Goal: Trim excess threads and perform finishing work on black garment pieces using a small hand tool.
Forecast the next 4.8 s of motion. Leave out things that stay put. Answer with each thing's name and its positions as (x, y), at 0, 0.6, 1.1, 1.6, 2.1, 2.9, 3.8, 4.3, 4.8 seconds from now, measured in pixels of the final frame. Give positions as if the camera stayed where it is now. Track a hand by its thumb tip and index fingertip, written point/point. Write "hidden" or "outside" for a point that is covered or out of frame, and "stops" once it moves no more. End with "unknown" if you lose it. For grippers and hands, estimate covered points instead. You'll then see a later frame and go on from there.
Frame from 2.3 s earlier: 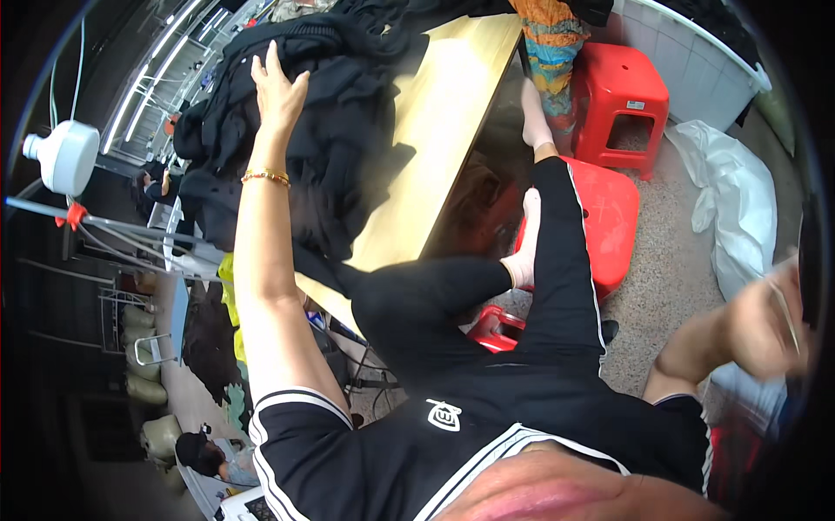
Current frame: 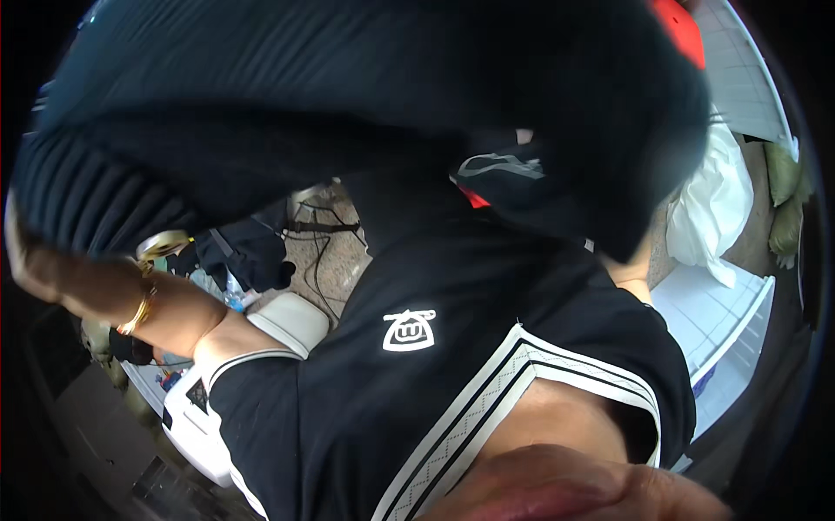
black knit cardigan with buttons: (378, 85) (394, 141) (409, 128) (406, 125) (381, 132) (373, 137) (386, 143) (424, 137) (404, 147)
small black thread snips: hidden hidden (555, 20) (535, 60) (419, 99) (357, 115) (346, 118) (393, 123) (439, 132)
right hand: (662, 120)/(622, 79) (489, 85)/(493, 54) (523, 25)/(521, 21) (503, 65)/(510, 40) (422, 106)/(403, 77) (368, 117)/(347, 97) (359, 117)/(343, 103) (439, 101)/(429, 75) (443, 140)/(428, 114)

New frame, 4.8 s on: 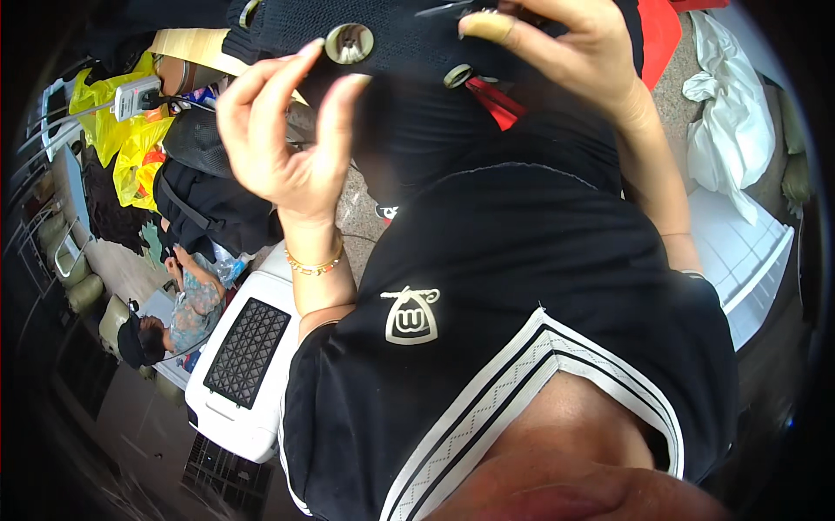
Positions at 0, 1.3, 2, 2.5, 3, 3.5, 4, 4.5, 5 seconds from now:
black knit cardigan with buttons: (404, 36) (306, 31) (364, 47) (306, 5) (300, 11) (344, 47) (310, 23) (335, 29) (347, 20)
small black thread snips: (463, 8) (385, 31) (415, 25) (390, 16) (379, 17) (401, 17) (370, 11) (406, 1) (426, 1)
left hand: (347, 74)/(312, 54) (358, 78)/(332, 67) (304, 53)/(305, 37) (312, 52)/(310, 36) (307, 51)/(308, 35) (306, 50)/(304, 36) (244, 39)/(241, 29) (265, 59)/(256, 54) (313, 53)/(289, 53)
right hand: (469, 23)/outside (405, 41)/(386, 3) (425, 40)/outside (409, 28)/outside (400, 25)/outside (411, 26)/outside (387, 32)/outside (413, 21)/outside unknown

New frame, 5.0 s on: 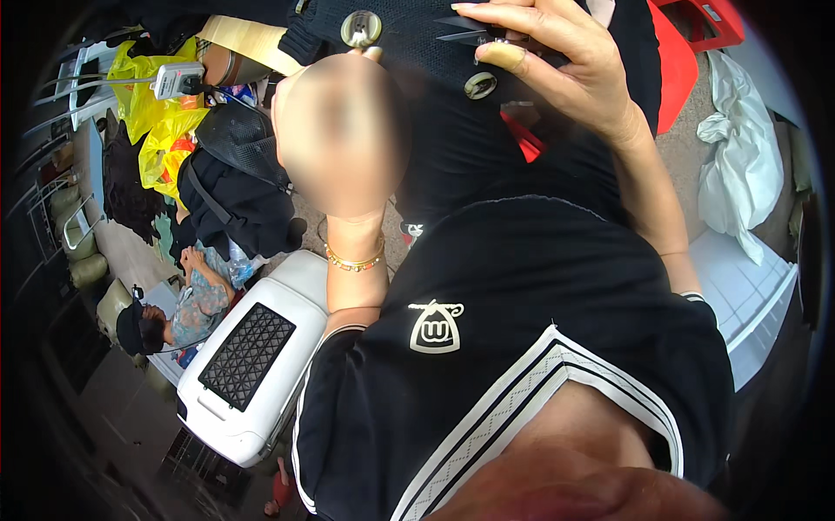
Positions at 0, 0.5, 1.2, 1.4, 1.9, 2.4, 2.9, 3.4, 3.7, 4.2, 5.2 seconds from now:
black knit cardigan with buttons: (411, 36) (415, 40) (414, 25) (403, 25) (404, 15) (394, 16) (408, 52) (424, 62) (422, 57) (399, 58) (414, 73)
small black thread snips: (482, 30) (498, 33) (513, 42) (505, 40) (488, 43) (474, 36) (447, 17) (447, 21) (446, 24) (446, 29) (391, 42)
left hand: (372, 62)/(351, 58) (392, 179)/(385, 185) (367, 19)/outside (358, 23)/outside (349, 25)/(349, 7) (334, 27)/(333, 16) (316, 42)/(314, 37) (388, 74)/(391, 37) (365, 61)/(378, 39) (358, 62)/(346, 56) (338, 60)/(331, 54)

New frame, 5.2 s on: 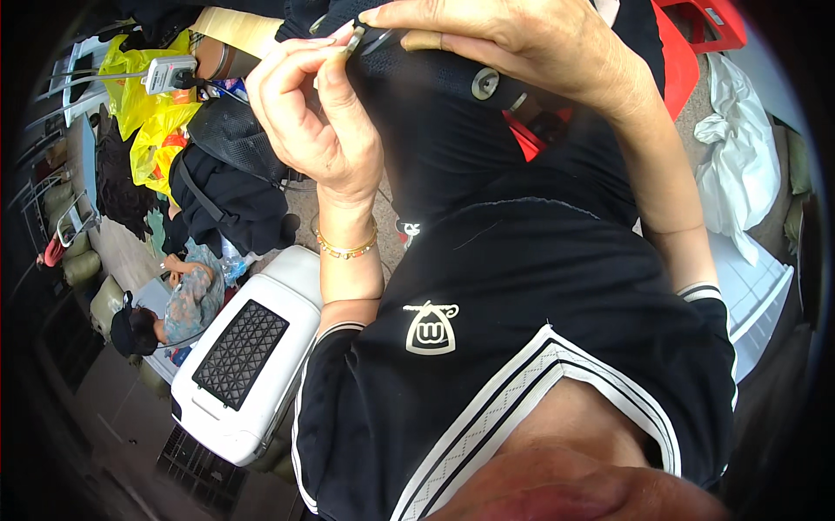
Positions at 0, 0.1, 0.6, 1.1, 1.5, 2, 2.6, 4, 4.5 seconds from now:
black knit cardigan with buttons: (417, 68) (420, 70) (417, 67) (412, 56) (408, 54) (414, 60) (438, 36) (419, 20) (418, 21)
small black thread snips: (394, 34) (393, 33) (381, 33) (391, 12) (389, 13) (383, 26) hidden outside outside
left hand: (336, 52)/(329, 46) (344, 57)/(335, 49) (338, 73)/(326, 56) (328, 56)/(311, 34) (325, 52)/(310, 28) (333, 53)/(316, 30) (246, 15)/(244, 1) (332, 5)/outside (335, 3)/outside
right hand: (418, 38)/(388, 11) (417, 37)/(391, 10) (411, 35)/(398, 14) (421, 24)/outside (420, 22)/outside (413, 30)/(382, 5) (522, 16)/outside outside outside

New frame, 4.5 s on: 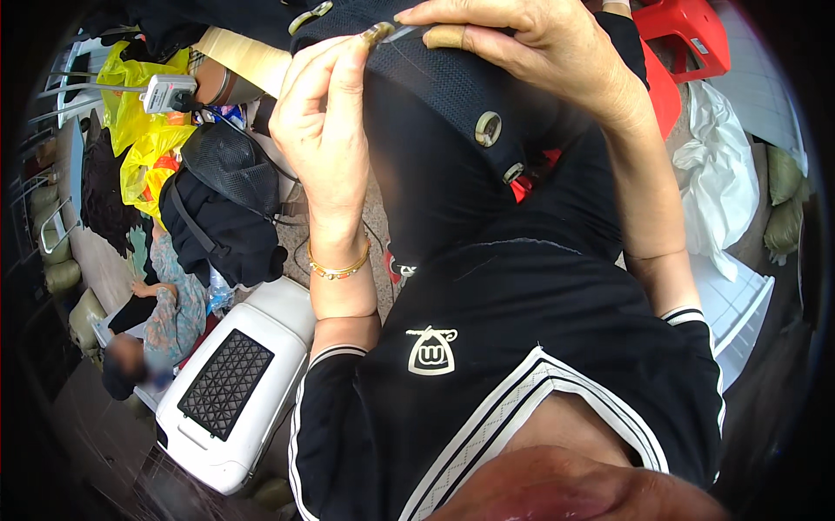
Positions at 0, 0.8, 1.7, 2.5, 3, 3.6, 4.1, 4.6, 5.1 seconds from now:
black knit cardigan with buttons: (437, 78) (439, 73) (421, 64) (459, 78) (474, 118) (455, 142) (464, 169) (456, 164) (444, 156)
small black thread snips: (420, 27) (556, 74) (562, 106) (552, 121) (541, 113) (510, 112) (496, 131) (471, 129) (467, 134)
left hand: (359, 50)/(365, 35) (334, 53)/(338, 34) (318, 50)/(332, 41) (464, 139)/(473, 110) (433, 113)/(432, 100) (415, 145)/(411, 127) (436, 157)/(421, 133) (413, 146)/(411, 133) (396, 143)/(401, 128)
right hand: (435, 36)/(412, 4) (558, 95)/(552, 63) (548, 119)/(536, 89) (542, 134)/(531, 101) (532, 127)/(525, 90) (481, 134)/(465, 94) (494, 151)/(474, 112) (486, 137)/(467, 103) (479, 144)/(463, 110)

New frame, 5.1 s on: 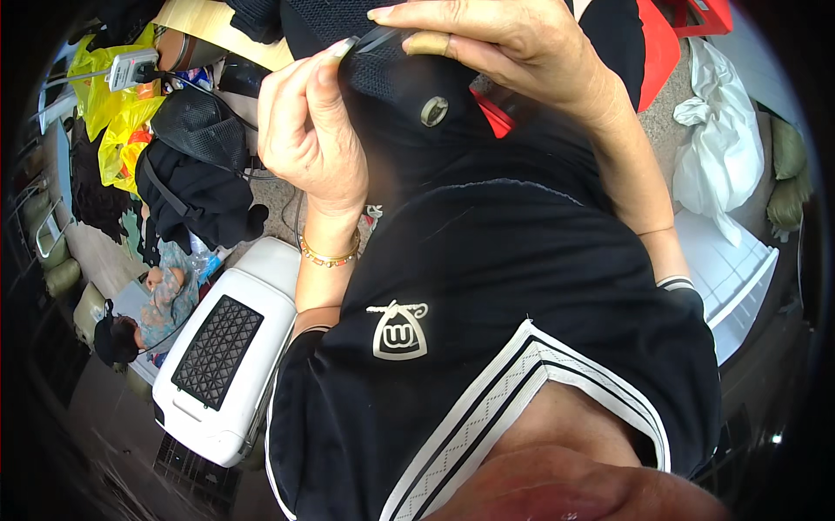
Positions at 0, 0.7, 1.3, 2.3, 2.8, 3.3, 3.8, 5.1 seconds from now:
black knit cardigan with buttons: (385, 68) (384, 68) (381, 70) outside outside outside outside (344, 15)
small black thread snips: (398, 33) (399, 29) (385, 39) (408, 9) (389, 3) (371, 1) (421, 23) outside
left hand: (326, 59)/(333, 45) (326, 54)/(333, 43) (327, 53)/(332, 46) outside (355, 43)/(304, 25) (358, 38)/(313, 21) (345, 38)/(318, 10) (322, 3)/outside
right hand: (419, 45)/(384, 4) (422, 39)/(384, 2) (407, 44)/(375, 13) (414, 25)/outside (401, 18)/outside (394, 8)/outside (417, 14)/outside outside

